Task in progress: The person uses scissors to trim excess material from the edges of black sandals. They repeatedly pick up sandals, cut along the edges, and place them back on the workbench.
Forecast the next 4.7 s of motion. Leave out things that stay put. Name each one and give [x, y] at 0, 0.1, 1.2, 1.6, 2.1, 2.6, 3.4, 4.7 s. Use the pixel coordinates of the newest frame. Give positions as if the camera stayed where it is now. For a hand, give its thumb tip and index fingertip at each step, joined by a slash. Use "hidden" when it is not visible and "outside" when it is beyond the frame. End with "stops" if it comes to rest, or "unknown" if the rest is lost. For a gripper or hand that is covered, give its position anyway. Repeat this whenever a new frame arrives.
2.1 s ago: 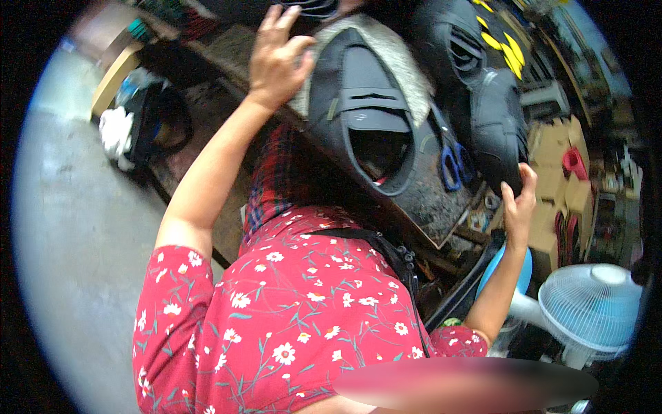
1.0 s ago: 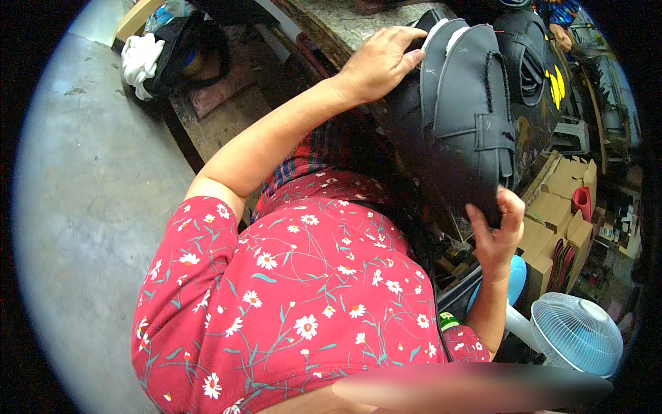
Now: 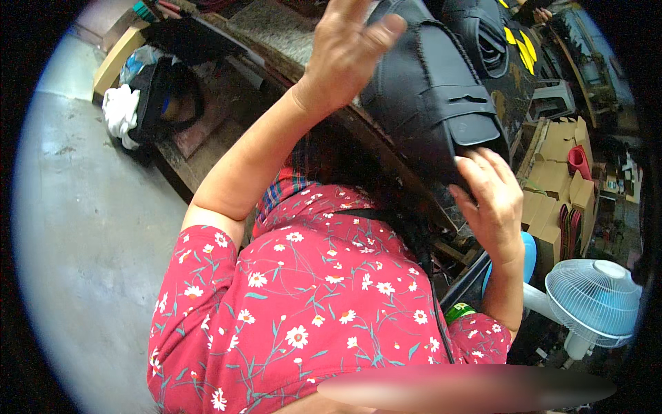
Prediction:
stack of black shoe uppers: [434, 93] [485, 108] [555, 94] [536, 89] stops
stack of black shoe uppers: [478, 33] [478, 33] [478, 33] [478, 33] [478, 33] [478, 33] [478, 33] [481, 14]
blue-handled scissors: [473, 134] [473, 134] [473, 134] [473, 134] [432, 97] [406, 71] [482, 138] [482, 138]
left hand: [389, 24]/outside [432, 51]/[445, 20] [405, 54]/[402, 46] [403, 50]/[401, 32] [428, 95]/[441, 68] [406, 69]/[399, 46] [324, 105]/[325, 78] [374, 69]/[369, 51]
right hand: [457, 190]/[458, 159] [448, 189]/[450, 155] [526, 115]/[548, 113] [477, 140]/[495, 112] [416, 111]/[427, 79] [438, 132]/[453, 94] [417, 212]/[411, 178] [466, 56]/[487, 33]

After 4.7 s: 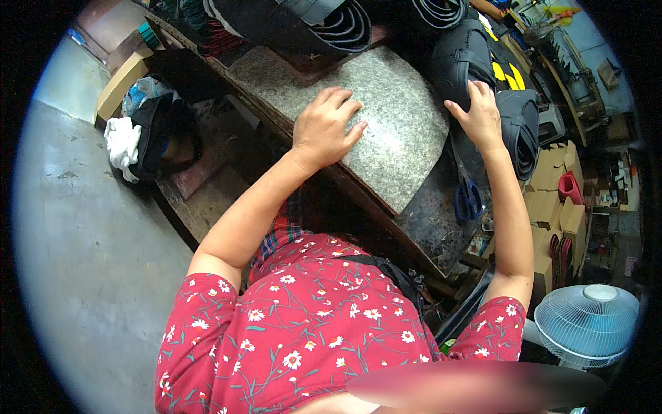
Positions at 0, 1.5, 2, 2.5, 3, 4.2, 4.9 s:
stack of black shoe uppers: [462, 62] [540, 125] [457, 136] [433, 143] [438, 151] [458, 91] [458, 94]
left hand: [362, 124]/[358, 105] [356, 104]/[356, 89] [327, 84]/[335, 76] [403, 128]/[415, 125] [422, 160]/[427, 145] [356, 130]/[358, 121] [361, 71]/[359, 38]
right hand: [449, 103]/[469, 77] [521, 181]/[540, 171] [456, 214]/[475, 195] [469, 224]/[480, 198] [461, 243]/[468, 224] [472, 123]/[494, 117] [455, 196]/[464, 187]

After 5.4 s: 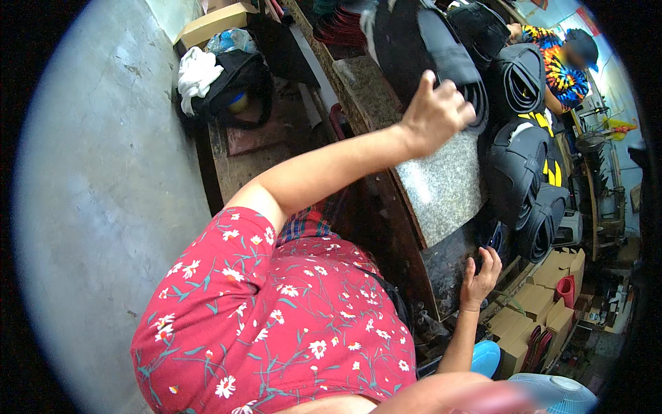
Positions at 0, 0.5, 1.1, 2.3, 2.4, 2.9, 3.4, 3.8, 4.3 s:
stack of black shoe uppers: [429, 62] [465, 143] [460, 155] stops
left hand: [455, 119]/[462, 116] [456, 211]/[467, 207] [317, 178]/[317, 162] [276, 201]/[268, 180] [275, 200]/[267, 180] [270, 202]/[262, 182] unknown
right hand: [471, 258]/[483, 249] [470, 258]/[477, 251] [478, 258]/[489, 246] [486, 257]/[498, 250] [484, 255]/[497, 248] [483, 254]/[498, 248] [485, 256]/[500, 250] [485, 261]/[504, 253] [487, 279]/[505, 269]

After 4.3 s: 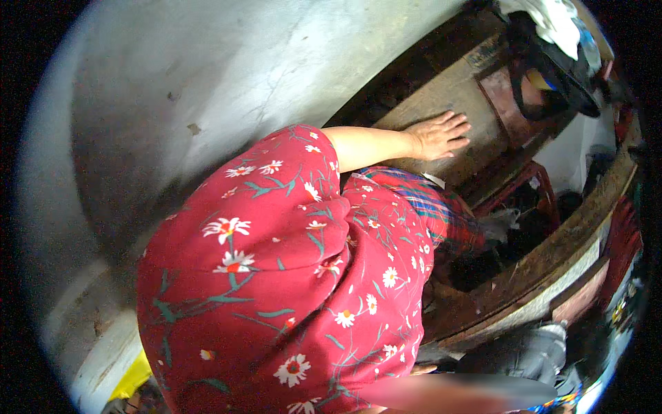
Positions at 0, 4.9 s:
stack of black shoe uppers: [517, 357] [588, 260]
left hand: [451, 155]/[468, 140] [575, 295]/[598, 288]
right hand: [462, 364]/[473, 371] [535, 261]/[566, 292]

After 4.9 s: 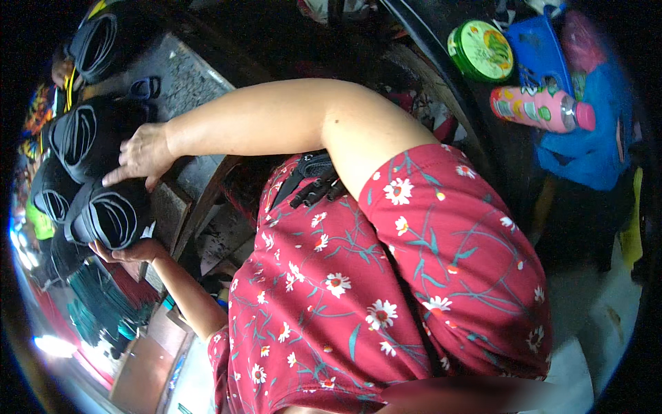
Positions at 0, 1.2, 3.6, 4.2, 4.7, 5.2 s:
stack of black shoe uppers: [107, 212] [113, 209] [98, 193] stops
left hand: [113, 256]/[93, 237] [121, 238]/[101, 235] [99, 259]/[90, 261] [110, 253]/[108, 257] [151, 278]/[148, 283] [209, 286]/[217, 295]
right hand: [149, 194]/[107, 188] [165, 163]/[121, 155] unknown

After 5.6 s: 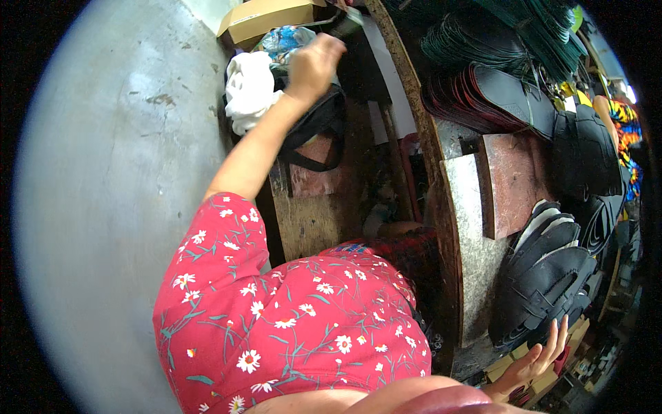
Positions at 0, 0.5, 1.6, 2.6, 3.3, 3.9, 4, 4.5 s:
green tying strip: [350, 14] [418, 232] [476, 309] [491, 332] [474, 332] [468, 292] [468, 293] [451, 296]
left hand: [339, 45]/[335, 48] [447, 320]/[447, 312] [319, 98]/[329, 78] [306, 99]/[304, 77] [446, 319]/[466, 310] [437, 258]/[443, 249] [439, 266]/[434, 259] [434, 260]/[430, 253]
right hand: [541, 346]/[558, 320] [444, 323]/[474, 296] [511, 371]/[514, 362] [494, 347]/[493, 341] [482, 355]/[481, 352] [502, 352]/[500, 349] [500, 352]/[497, 351] [477, 363]/[468, 368]

